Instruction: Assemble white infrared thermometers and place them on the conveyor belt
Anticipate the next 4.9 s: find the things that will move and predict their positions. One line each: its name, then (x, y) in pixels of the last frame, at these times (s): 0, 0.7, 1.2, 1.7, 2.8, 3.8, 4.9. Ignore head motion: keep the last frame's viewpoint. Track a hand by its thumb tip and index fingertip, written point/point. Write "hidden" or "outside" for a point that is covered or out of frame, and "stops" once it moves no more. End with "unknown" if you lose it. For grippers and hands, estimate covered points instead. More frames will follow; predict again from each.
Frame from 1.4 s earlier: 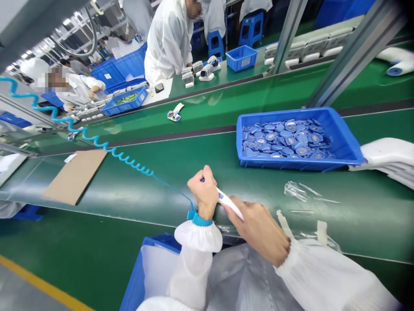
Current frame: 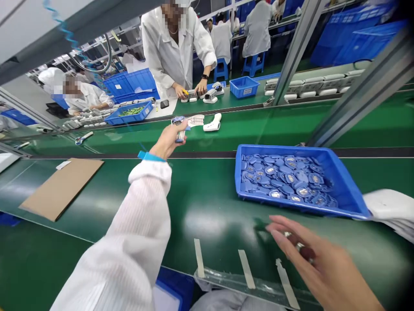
thermometer body with circuit board: (186, 124) (253, 240) (255, 243) (249, 240) (249, 272) (228, 216) (230, 242)
white thermometer half shell: (392, 204) (392, 204) (344, 224) (297, 243) (253, 255) (228, 207) (234, 237)
small blue button cover: hidden hidden hidden hidden hidden (255, 209) (209, 228)
left hand: (188, 122)/(188, 125) (243, 238)/(247, 232) (247, 235)/(244, 226) (250, 227)/(256, 228) (263, 272)/(253, 256) (233, 226)/(227, 221) (218, 210)/(212, 233)
right hand: (275, 237)/(269, 224) (292, 258)/(291, 263) unknown

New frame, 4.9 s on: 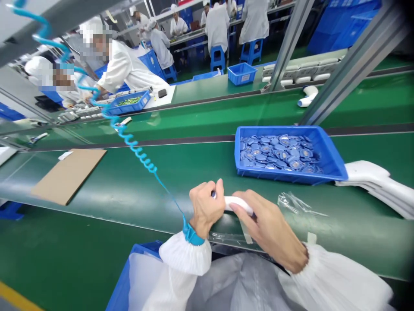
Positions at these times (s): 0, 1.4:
thermometer body with circuit board: (233, 204) (200, 119)
white thermometer half shell: (235, 201) (201, 118)
right hand: (236, 201)/(232, 200) (305, 196)/(301, 198)

